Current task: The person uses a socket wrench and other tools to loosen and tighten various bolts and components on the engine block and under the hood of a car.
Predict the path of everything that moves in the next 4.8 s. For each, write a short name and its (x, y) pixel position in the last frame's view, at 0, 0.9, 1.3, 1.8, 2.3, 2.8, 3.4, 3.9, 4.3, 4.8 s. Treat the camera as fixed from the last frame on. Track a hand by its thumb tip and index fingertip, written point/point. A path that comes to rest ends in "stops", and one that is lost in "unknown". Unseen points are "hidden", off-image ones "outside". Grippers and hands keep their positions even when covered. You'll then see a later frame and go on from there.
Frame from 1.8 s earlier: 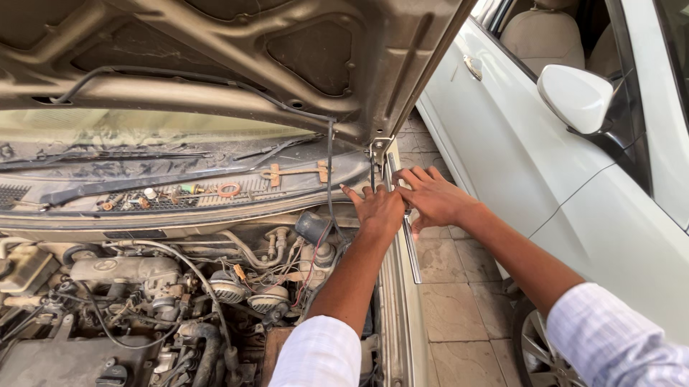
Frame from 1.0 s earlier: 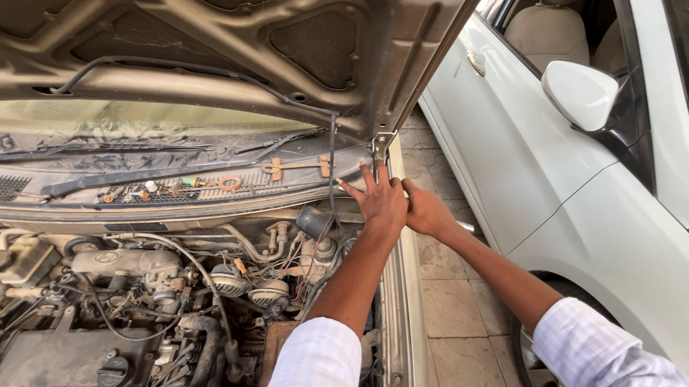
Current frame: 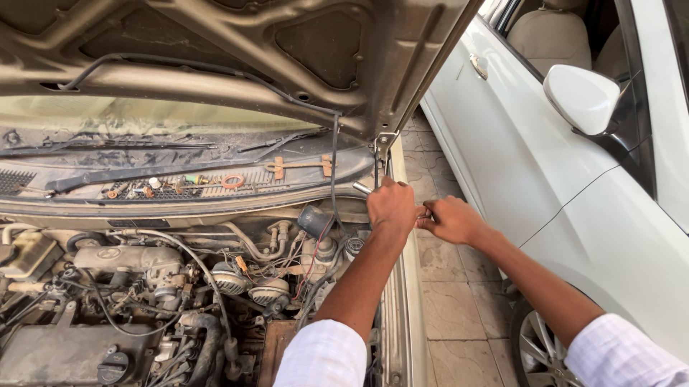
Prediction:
chrome T-handle socket wrench: (413, 213) (410, 215) (400, 219) (403, 209) (402, 206) (408, 208) (403, 209) (407, 220) stops
left hand: (426, 213)/(397, 197) (416, 209)/(411, 206) (411, 209)/(400, 204) (399, 207)/(397, 203) (412, 213)/(401, 203) (414, 213)/(397, 204) (415, 210)/(390, 181) (410, 210)/(400, 168) (408, 213)/(409, 157) (408, 211)/(404, 161)
right hand: (417, 224)/(431, 219) (417, 234)/(420, 189) (403, 241)/(414, 207) (394, 216)/(408, 198) (408, 218)/(416, 208) (403, 215)/(415, 212) (407, 222)/(407, 232) (411, 224)/(403, 223) (430, 245)/(401, 197) (413, 239)/(398, 198)

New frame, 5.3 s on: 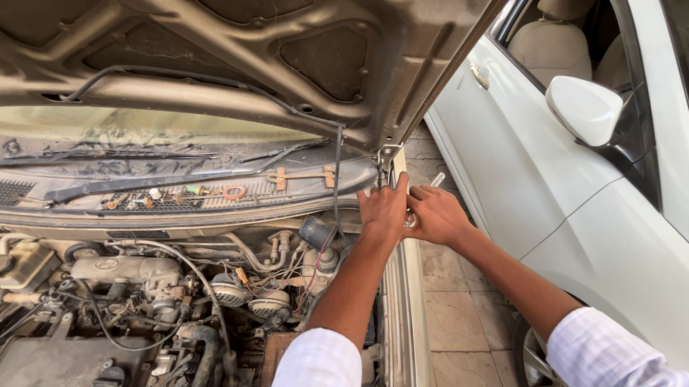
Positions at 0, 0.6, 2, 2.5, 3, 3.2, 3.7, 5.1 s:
left hand: (399, 233)/(400, 186) (396, 207)/(398, 189) (408, 214)/(395, 200) (407, 218)/(392, 201) (409, 217)/(396, 215) (401, 216)/(393, 207) (414, 220)/(394, 210) (406, 222)/(404, 209)
right hand: (396, 234)/(416, 212) (396, 219)/(402, 193) (394, 226)/(408, 210) (393, 228)/(409, 218) (399, 232)/(402, 222) (405, 231)/(400, 230) (410, 235)/(402, 205) (403, 241)/(418, 224)

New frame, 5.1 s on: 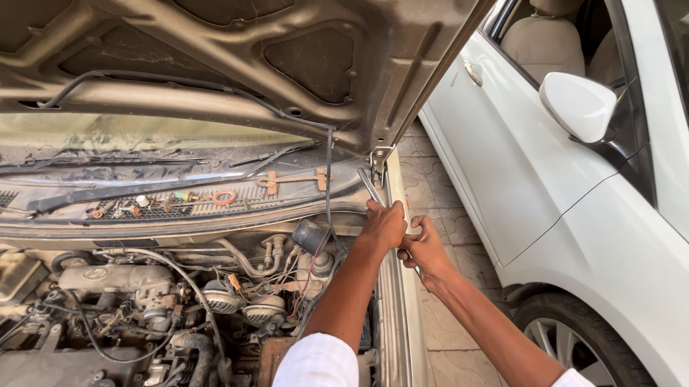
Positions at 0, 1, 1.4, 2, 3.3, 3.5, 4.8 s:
left hand: (400, 225)/(398, 211) (405, 218)/(366, 171) (410, 214)/(380, 191) (407, 220)/(374, 184) (408, 220)/(385, 192) (407, 221)/(387, 192) (404, 201)/(386, 195)
right hand: (397, 244)/(412, 227) (404, 245)/(398, 239) (399, 242)/(402, 250) (404, 243)/(409, 249) (405, 256)/(399, 249) (401, 255)/(398, 252) (407, 239)/(399, 253)

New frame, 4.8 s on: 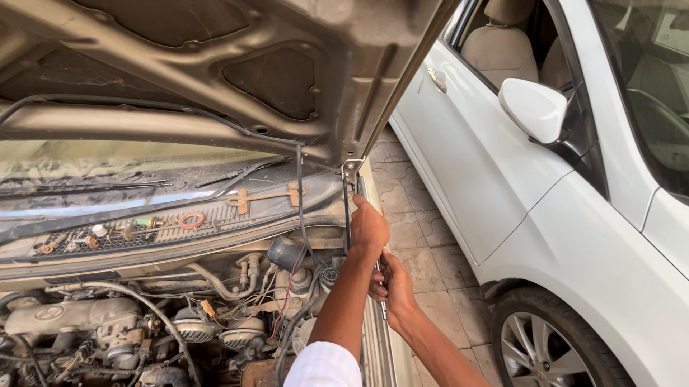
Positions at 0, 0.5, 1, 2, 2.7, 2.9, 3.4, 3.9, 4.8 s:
chrome T-handle socket wrench: (375, 250) (370, 252) (372, 249) (370, 250) (372, 248) (378, 243) (368, 250) (371, 251) (410, 262)
left hand: (379, 211)/(361, 206) (378, 212)/(361, 204) (375, 213)/(361, 201) (380, 212)/(365, 207) (384, 210)/(366, 203) (398, 203)/(378, 207) (380, 195)/(372, 201) (386, 201)/(367, 202) (414, 227)/(412, 223)
right hand: (384, 251)/(377, 265) (376, 260)/(370, 267) (378, 248)/(372, 262) (379, 249)/(372, 271) (378, 251)/(368, 261) (382, 247)/(372, 260) (376, 252)/(372, 271) (379, 254)/(367, 272) (374, 265)/(365, 271)

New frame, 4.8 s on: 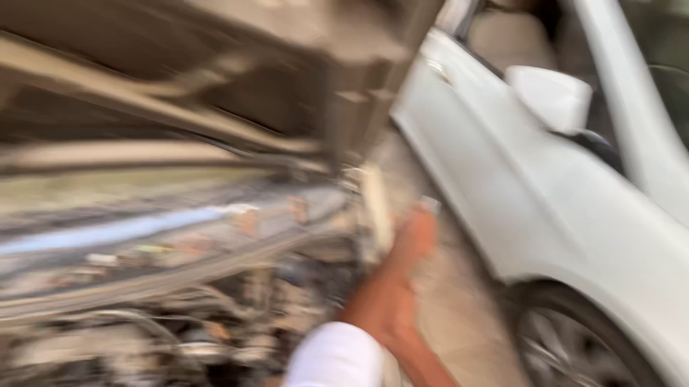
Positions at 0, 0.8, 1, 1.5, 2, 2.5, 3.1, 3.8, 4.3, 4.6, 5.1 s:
chrome T-handle socket wrench: (412, 269) (368, 255) (362, 251) (379, 235) (372, 247) stops
left hand: (417, 231)/(415, 228) (383, 212)/(370, 200) (362, 210)/(343, 201) (362, 202)/(347, 200) (378, 213)/(367, 195) (376, 217)/(361, 193) (378, 215)/(361, 196) (379, 213)/(362, 196) (380, 214)/(363, 200) stops
right hand: (375, 273)/(365, 279) (365, 257)/(355, 273) (364, 256)/(355, 272) (382, 235)/(376, 254) (377, 245)/(370, 261) (372, 256)/(366, 266) (373, 246)/(367, 262) (376, 250)/(368, 264) (378, 249)/(371, 266) (374, 259)/(370, 269) (381, 253)/(371, 268)

